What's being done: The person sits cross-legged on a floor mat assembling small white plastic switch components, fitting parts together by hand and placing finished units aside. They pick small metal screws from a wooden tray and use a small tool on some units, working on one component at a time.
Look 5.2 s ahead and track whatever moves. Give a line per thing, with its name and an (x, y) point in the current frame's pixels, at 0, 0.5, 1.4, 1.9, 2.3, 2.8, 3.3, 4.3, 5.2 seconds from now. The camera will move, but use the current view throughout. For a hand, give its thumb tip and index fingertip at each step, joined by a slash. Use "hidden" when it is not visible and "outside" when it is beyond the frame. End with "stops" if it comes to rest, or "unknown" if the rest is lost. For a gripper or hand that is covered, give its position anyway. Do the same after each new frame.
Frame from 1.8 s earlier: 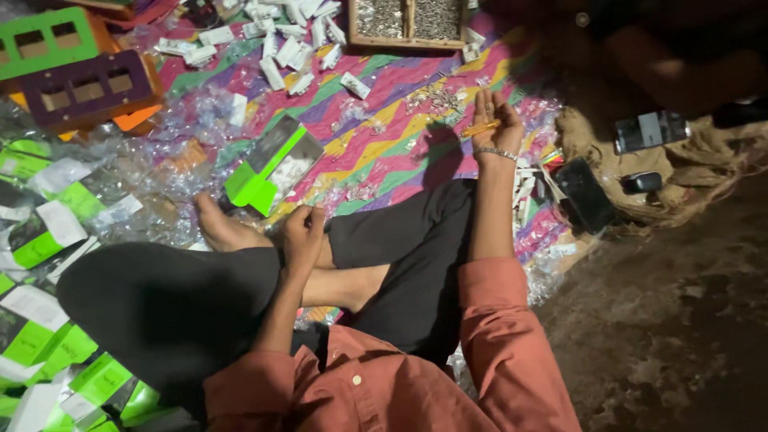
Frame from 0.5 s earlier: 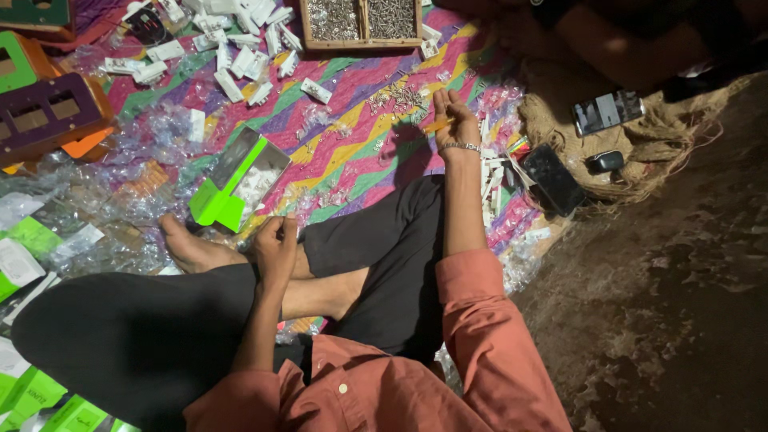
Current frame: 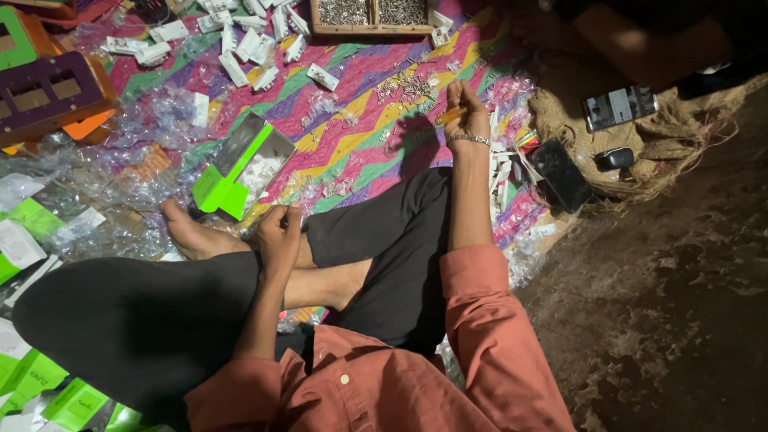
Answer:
small orange-handled screwdriver: (448, 116) (413, 146) (331, 196) (277, 230) (290, 235) (305, 241) (318, 247) (223, 305) (225, 288)
left hand: (296, 205)/(292, 219) (288, 202)/(296, 207) (267, 205)/(276, 196) (282, 203)/(290, 211) (290, 197)/(301, 205) (313, 204)/(322, 209) (300, 211)/(313, 220) (200, 241)/(227, 247) (200, 238)/(224, 242)
right hand: (466, 75)/(461, 74) (418, 114)/(411, 101) (310, 174)/(298, 175) (284, 239)/(277, 224) (297, 237)/(280, 220) (301, 226)/(292, 199) (375, 196)/(378, 187) (340, 216)/(339, 202) (332, 218)/(317, 200)

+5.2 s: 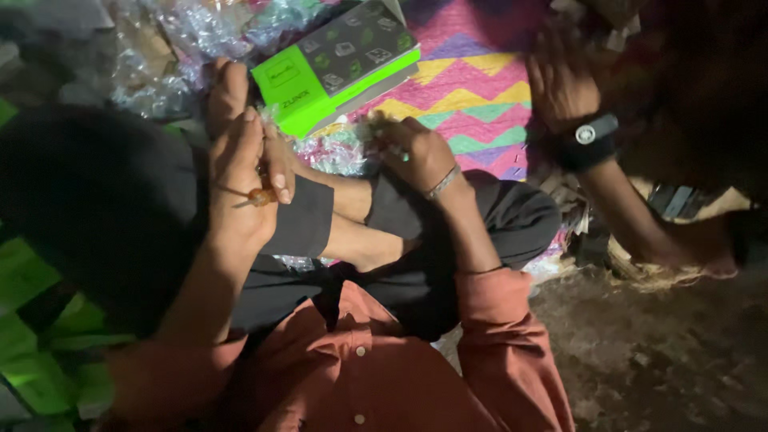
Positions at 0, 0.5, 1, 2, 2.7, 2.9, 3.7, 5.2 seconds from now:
small orange-handled screwdriver: (256, 197) (266, 186) (264, 164) (283, 149) (283, 142) stops
left hand: (248, 117)/(275, 138) (257, 103)/(275, 99) (248, 89)/(252, 65) (256, 86)/(275, 87) (257, 88)/(283, 94) (260, 86)/(285, 92) (258, 82)/(278, 97) (249, 81)/(269, 88)
right hand: (383, 156)/(379, 127) (334, 151)/(331, 142) (428, 127)/(430, 120) (371, 135)/(374, 103) (412, 107)/(414, 99) (367, 178)/(357, 178) (340, 135)/(339, 125) (318, 146)/(311, 134)

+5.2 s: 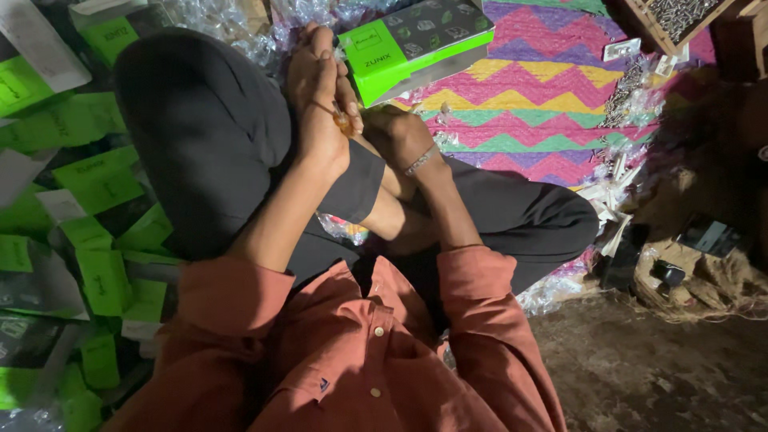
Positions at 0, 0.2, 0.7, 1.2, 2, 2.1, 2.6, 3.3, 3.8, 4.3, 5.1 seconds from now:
small orange-handled screwdriver: (341, 120) (342, 119) (335, 117) (340, 115) (339, 115) (338, 116) (329, 115) (373, 148) (431, 128) (491, 110) (552, 119)
left hand: (325, 59)/(339, 70) (327, 59)/(342, 72) (322, 62)/(334, 63) (324, 57)/(339, 69) (324, 57)/(338, 61) (322, 58)/(337, 65) (326, 56)/(330, 44) (386, 101)/(396, 119) (418, 99)/(428, 108) (456, 81)/(470, 90) (454, 95)/(454, 93)
right hand: (369, 134)/(365, 122) (387, 126)/(387, 115) (396, 168)/(388, 166) (405, 95)/(426, 77) (433, 93)/(434, 90) (443, 100)/(442, 95) (359, 187)/(357, 171) (392, 170)/(416, 163) (434, 154)/(446, 152) (492, 133)/(479, 142) (551, 141)/(528, 144)

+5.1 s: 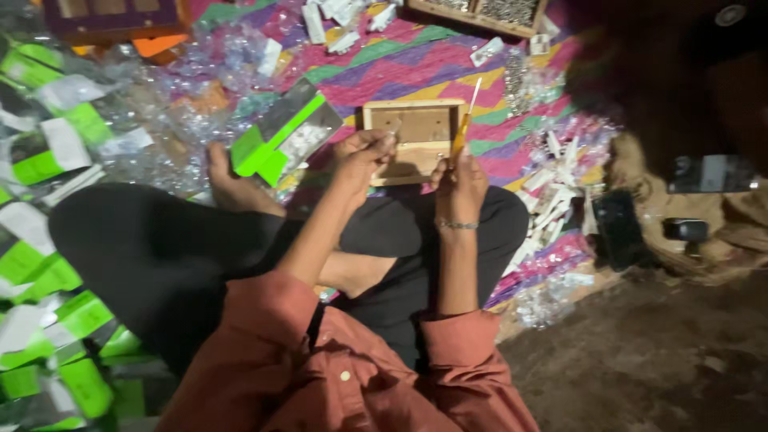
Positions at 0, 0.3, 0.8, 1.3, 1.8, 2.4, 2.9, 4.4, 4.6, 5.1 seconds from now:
small orange-handled screwdriver: (461, 132) (470, 136) (465, 138) (441, 136) (403, 141) (369, 154) (370, 144) (359, 156) (359, 159) hidden
left hand: (383, 146)/(383, 144) (319, 140)/(318, 129) (324, 189)/(320, 175) (349, 172)/(365, 139) (344, 162)/(347, 142) (358, 161)/(355, 148) (353, 158)/(357, 156) (339, 138)/(348, 147) (344, 144)/(351, 149) (368, 185)/(377, 184)
right hand: (469, 150)/(453, 160) (478, 149)/(460, 159) (477, 149)/(463, 159) (448, 147)/(431, 142) (387, 156)/(387, 150) (357, 161)/(364, 162) (358, 156)/(360, 160) (369, 173)/(364, 153) (368, 174)/(364, 157) (379, 157)/(379, 147)

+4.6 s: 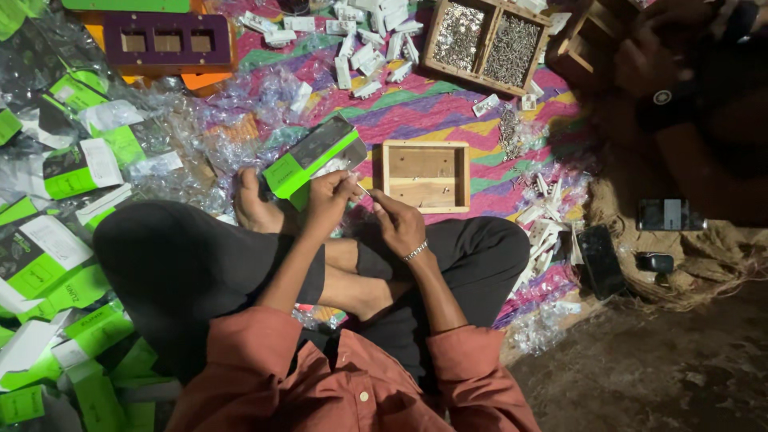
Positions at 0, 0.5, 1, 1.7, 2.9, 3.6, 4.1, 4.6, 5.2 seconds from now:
small orange-handled screwdriver: (368, 193) hidden hidden (465, 175) hidden (481, 213) (367, 200) (354, 198) (379, 204)
small white switch component: hidden hidden hidden hidden hidden hidden hidden (327, 205) (360, 226)
left hand: (354, 179)/(360, 184) (377, 217)/(385, 216) (363, 197)/(367, 195) (360, 268)/(360, 270) (393, 194)/(392, 190) (371, 191)/(369, 191) outside (328, 210)/(329, 219) (359, 228)/(360, 223)
right hand: (377, 206)/(373, 192) (386, 192)/(385, 183) (366, 197)/(366, 196) (449, 162)/(441, 175) (450, 207)/(442, 196) (465, 201)/(457, 200) (370, 207)/(372, 196) (360, 201)/(365, 198) (367, 207)/(372, 226)

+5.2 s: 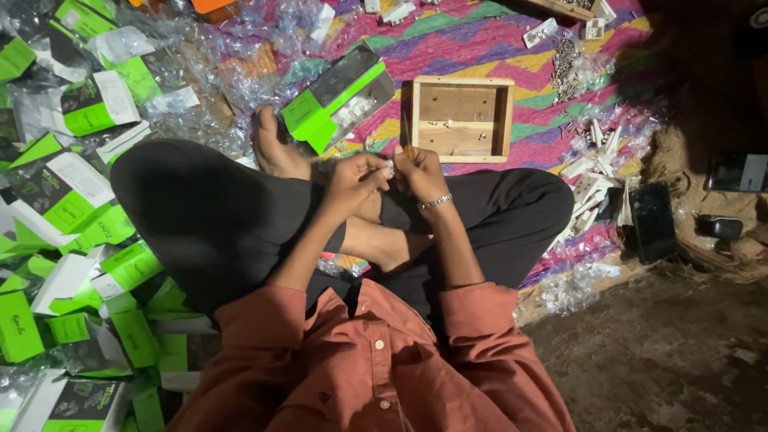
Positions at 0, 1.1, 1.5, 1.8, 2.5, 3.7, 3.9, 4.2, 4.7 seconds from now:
small orange-handled screwdriver: (408, 148) (387, 174) (388, 171) (387, 170) hidden (520, 146) hidden hidden hidden
small white switch component: (386, 172) (368, 153) (370, 153) (370, 153) (389, 164) hidden hidden hidden hidden
left hand: (385, 174)/(386, 169) (370, 150)/(373, 150) (371, 153)/(374, 153) (373, 154)/(375, 154) (384, 171)/(385, 167) (358, 152)/(362, 154) (360, 153)/(366, 149) (342, 121)/(344, 116) (394, 128)/(393, 123)
right hand: (395, 150)/(399, 172) (391, 179)/(392, 177) (393, 177)/(393, 177) (393, 177)/(394, 179) (392, 167)/(397, 154) (510, 122)/(497, 126) (393, 125)/(389, 139) (344, 149)/(349, 154) (381, 136)/(383, 138)

